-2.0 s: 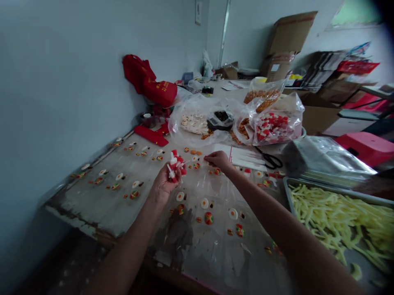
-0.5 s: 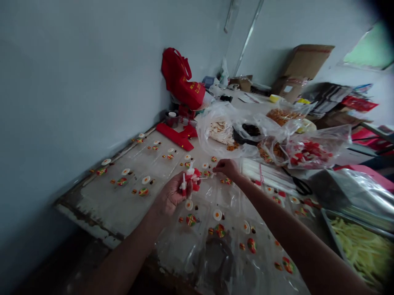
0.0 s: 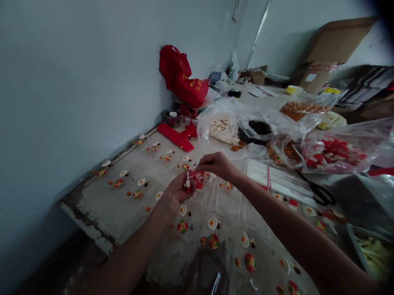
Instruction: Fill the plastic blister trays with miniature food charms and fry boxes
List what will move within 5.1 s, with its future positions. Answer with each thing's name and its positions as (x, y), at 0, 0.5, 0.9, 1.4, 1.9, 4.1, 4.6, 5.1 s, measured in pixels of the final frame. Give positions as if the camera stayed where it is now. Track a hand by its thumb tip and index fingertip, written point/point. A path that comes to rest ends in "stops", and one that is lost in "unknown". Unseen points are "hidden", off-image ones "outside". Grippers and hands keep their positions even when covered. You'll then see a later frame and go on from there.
bunch of red-and-white popsicle charms: (193, 179) (182, 177) (171, 176) (153, 167) (152, 165) (107, 176) (114, 172) (68, 201)
right hand: (197, 166)/(198, 166) (195, 166)/(194, 167) (181, 174)/(181, 170) (178, 152)/(178, 152) (166, 157)/(169, 161) (143, 144)/(144, 145) (104, 174)/(109, 174) (111, 164)/(115, 166)

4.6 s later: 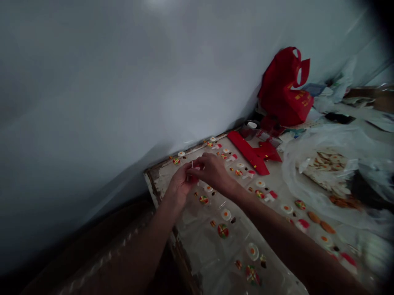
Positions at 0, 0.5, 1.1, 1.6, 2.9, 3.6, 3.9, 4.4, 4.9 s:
bunch of red-and-white popsicle charms: (195, 167) (160, 177) (163, 174) (170, 183) (192, 198) (208, 208) (213, 206) (226, 215) (255, 246)
left hand: (196, 165)/(194, 162) (156, 169)/(156, 165) (160, 170)/(161, 163) (171, 177)/(170, 173) (192, 189)/(195, 185) (213, 197)/(220, 192) (216, 195)/(222, 191) (229, 199)/(241, 199) (259, 222)/(275, 228)
right hand: (191, 168)/(193, 168) (193, 158)/(194, 161) (179, 166)/(179, 169) (193, 171)/(198, 169) (226, 197)/(230, 196) (216, 215)/(215, 207) (253, 223)/(252, 218) (243, 233)/(248, 235) (267, 254)/(271, 249)

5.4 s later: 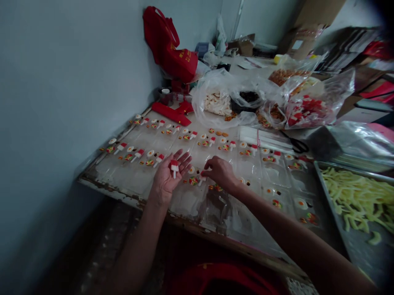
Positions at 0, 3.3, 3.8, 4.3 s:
bunch of red-and-white popsicle charms: hidden hidden (308, 100) (316, 115)
left hand: (173, 155)/(181, 151) (325, 99)/(319, 98) (318, 90)/(311, 93) (321, 106)/(319, 106)

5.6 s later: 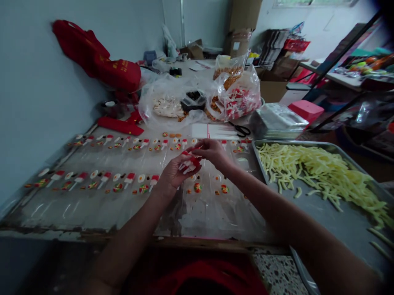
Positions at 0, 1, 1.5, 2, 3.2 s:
bunch of red-and-white popsicle charms: (189, 163) (177, 168) (192, 174) (198, 176) (219, 178)
left hand: (191, 158)/(192, 150) (176, 166)/(179, 154) (191, 171)/(195, 159) (197, 173)/(202, 162) (220, 165)/(227, 166)
right hand: (192, 151)/(195, 149) (207, 168)/(209, 164) (203, 175)/(208, 174) (208, 161)/(209, 163) (221, 178)/(225, 176)

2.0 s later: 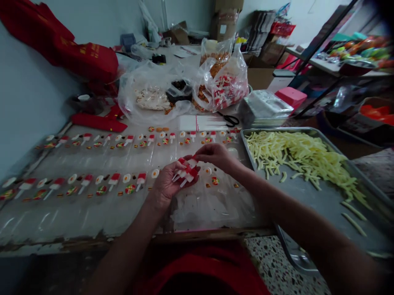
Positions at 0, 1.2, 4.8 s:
bunch of red-and-white popsicle charms: (187, 171) (208, 171) hidden
left hand: (185, 168)/(190, 156) (209, 158)/(216, 158) (123, 185)/(128, 178)
right hand: (196, 155)/(198, 156) (210, 171)/(214, 169) unknown

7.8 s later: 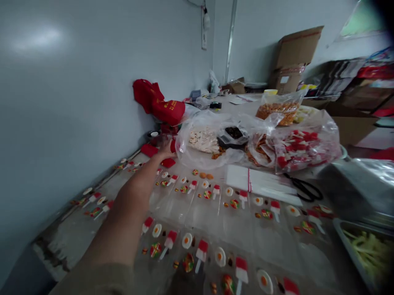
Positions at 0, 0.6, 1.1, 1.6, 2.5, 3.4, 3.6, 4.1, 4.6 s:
red paper fry box: hidden (171, 145) (178, 137) outside hidden outside outside outside outside
stack of red paper fry boxes: hidden (172, 145) (182, 133) outside outside stops

